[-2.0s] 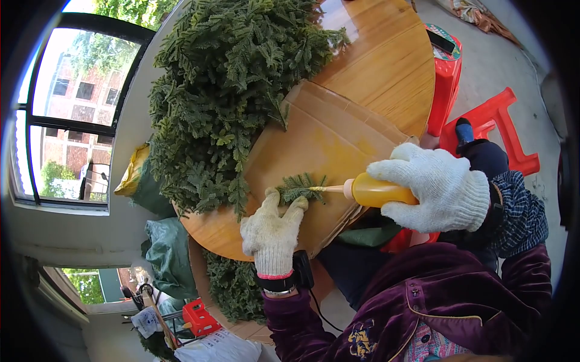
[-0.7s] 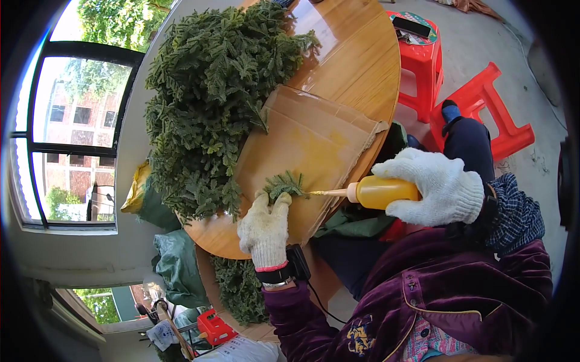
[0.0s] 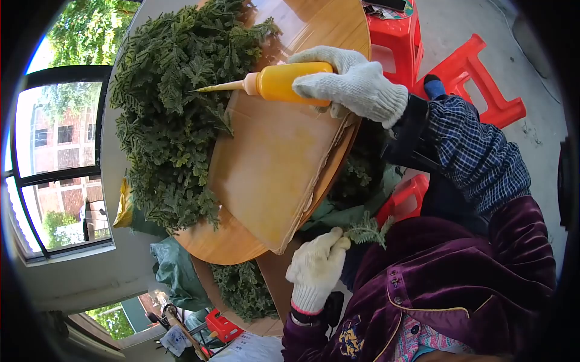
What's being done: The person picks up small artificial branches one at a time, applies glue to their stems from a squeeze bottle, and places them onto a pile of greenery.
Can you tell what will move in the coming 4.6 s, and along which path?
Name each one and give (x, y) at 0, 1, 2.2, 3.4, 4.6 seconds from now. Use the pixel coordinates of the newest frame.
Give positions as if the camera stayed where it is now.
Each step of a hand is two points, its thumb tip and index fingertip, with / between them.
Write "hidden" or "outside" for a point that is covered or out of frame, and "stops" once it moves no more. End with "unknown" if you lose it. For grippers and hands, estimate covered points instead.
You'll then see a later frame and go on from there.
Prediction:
yellow glue squeeze bottle: (290, 82) (300, 73) (319, 158) (317, 181) (312, 183)
small artificial fir sprig: (208, 208) (208, 205) (269, 200) (264, 197) (269, 195)
left hand: (342, 241)/(334, 230) (220, 219)/(205, 217) (251, 213)/(240, 189) (272, 209)/(231, 196) (274, 208)/(243, 194)
right hand: (296, 89)/(293, 66) (308, 84)/(300, 58) (339, 179)/(313, 129) (338, 200)/(311, 158) (337, 197)/(306, 165)

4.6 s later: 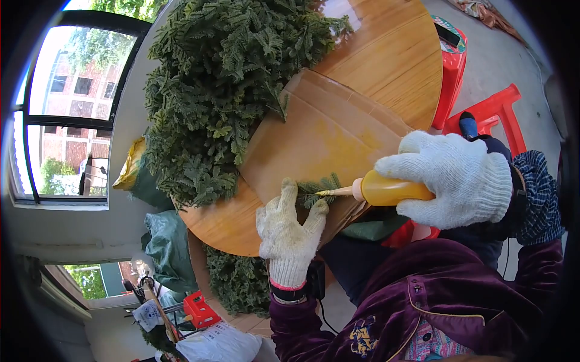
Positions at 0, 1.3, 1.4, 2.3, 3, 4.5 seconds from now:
yellow glue squeeze bottle: (390, 188) (444, 192) (454, 188) (403, 67) (399, 73) (387, 177)
left hand: (319, 206)/(287, 184) (319, 202)/(285, 169) (316, 200)/(291, 161) (359, 220)/(338, 199) (197, 206)/(181, 204) (324, 186)/(264, 155)
right hand: (410, 207)/(389, 169) (457, 213)/(446, 169) (462, 208)/(451, 162) (417, 79)/(395, 59) (412, 91)/(393, 62) (400, 202)/(391, 147)

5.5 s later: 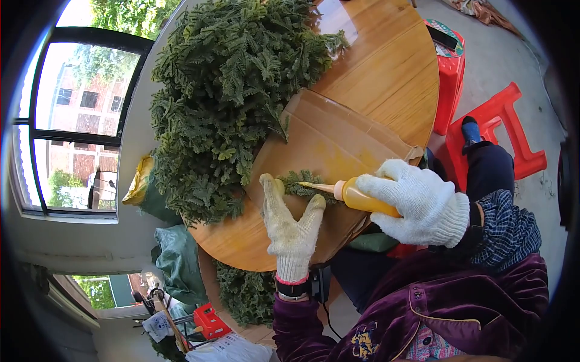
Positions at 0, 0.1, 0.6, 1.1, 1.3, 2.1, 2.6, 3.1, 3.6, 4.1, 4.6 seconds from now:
yellow glue squeeze bottle: (370, 195) (369, 193) (357, 186) (372, 200) (381, 203) (388, 202) (398, 206) (413, 212) (427, 213) (406, 120) (381, 105)
small artificial fir sprig: (304, 184) (303, 184) (303, 183) (307, 187) (308, 190) (309, 190) (310, 190) (311, 191) (313, 192) (321, 198) hidden
left hand: (322, 202)/(264, 178) (321, 202)/(267, 178) (324, 200)/(275, 176) (328, 205)/(284, 177) (328, 206)/(284, 177) (332, 207)/(287, 177) (331, 206)/(286, 179) (328, 207)/(285, 179) (328, 207)/(284, 178) (325, 211)/(301, 180) (385, 244)/(366, 226)
right hand: (383, 218)/(364, 186) (383, 214)/(362, 184) (372, 203)/(352, 173) (383, 221)/(370, 186) (392, 225)/(379, 189) (398, 224)/(386, 181) (408, 227)/(394, 187) (422, 233)/(413, 194) (437, 232)/(425, 192) (421, 148)/(397, 114) (390, 128)/(379, 99)

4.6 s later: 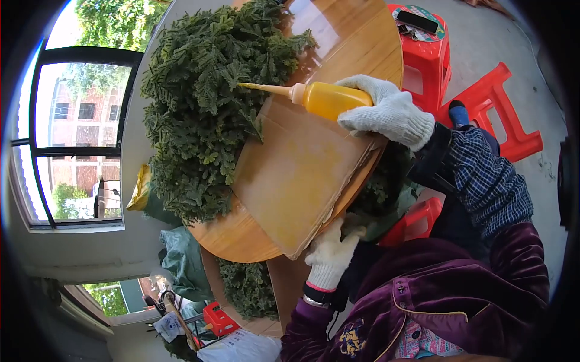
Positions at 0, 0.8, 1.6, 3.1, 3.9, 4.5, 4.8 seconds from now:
yellow glue squeeze bottle: (335, 101) (339, 100) (335, 106) (336, 103) (335, 104) (336, 113) (346, 152)
small artificial fir sprig: hidden hidden hidden (195, 209) (238, 201) (276, 193) (277, 196)
bunch of artificial fir sprigs: hidden hidden (244, 175) (243, 197) stops
left hand: (362, 233)/(344, 217) (224, 160)/(187, 152) (256, 203)/(242, 180) (183, 213)/(172, 207) (293, 188)/(282, 164) (278, 219)/(251, 195) (269, 222)/(255, 195)
right hand: (341, 123)/(337, 95) (346, 122)/(339, 85) (343, 128)/(335, 88) (343, 125)/(337, 87) (342, 123)/(337, 85) (344, 131)/(332, 94) (362, 170)/(337, 124)

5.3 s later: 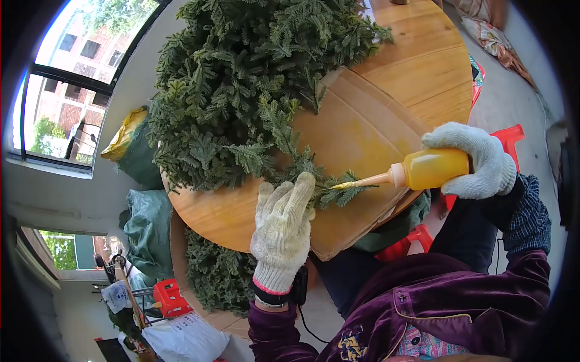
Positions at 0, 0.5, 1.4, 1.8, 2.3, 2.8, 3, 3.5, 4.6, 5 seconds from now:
yellow glue squeeze bottle: (433, 168) (421, 168) (416, 179) (413, 178) (429, 175) (445, 178) (452, 179) (465, 179) (428, 116) (429, 115)
small artificial fir sprig: (340, 190) (340, 189) (341, 187) (342, 187) (342, 187) (346, 185) (347, 185) (352, 184) (340, 186) (348, 177)
left hand: (302, 213)/(306, 178) (308, 213)/(311, 166) (336, 214)/(308, 177) (345, 212)/(309, 177) (348, 208)/(311, 175) (347, 209)/(314, 174) (349, 210)/(315, 175) (346, 210)/(313, 172) (323, 210)/(309, 181) (328, 195)/(333, 165)
right hand: (447, 192)/(429, 139) (437, 190)/(418, 143) (431, 197)/(411, 161) (435, 198)/(405, 176) (448, 199)/(422, 171) (461, 200)/(442, 171) (467, 200)/(449, 170) (477, 204)/(461, 169) (441, 132)/(422, 101) (443, 134)/(423, 101)

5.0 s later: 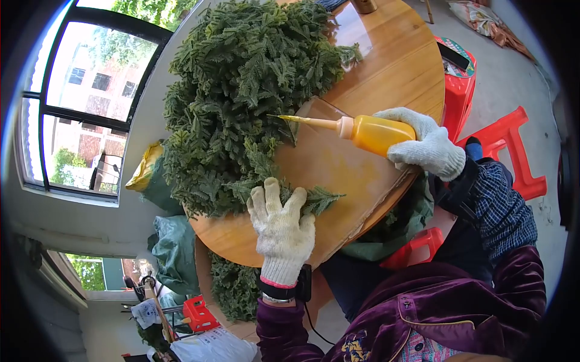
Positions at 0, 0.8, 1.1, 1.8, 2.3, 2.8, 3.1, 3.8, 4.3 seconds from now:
small artificial fir sprig: (318, 200) (371, 253) hidden hidden hidden hidden hidden hidden hidden
small artificial fir sprig: (241, 189) (241, 189) (241, 189) (232, 195) (229, 206) (316, 220) (320, 240) (325, 219) (326, 218)
left hand: (304, 216)/(302, 192) (348, 271)/(352, 260) (371, 248)/(367, 235) (241, 193)/(218, 192) (214, 214)/(213, 208) (314, 232)/(303, 212) (327, 242)/(299, 214) (311, 217)/(297, 194) (315, 244)/(308, 217)
right hand: (391, 153)/(378, 121) (391, 152)/(377, 119) (392, 149)/(378, 119) (389, 139)/(376, 115) (392, 142)/(377, 116) stops

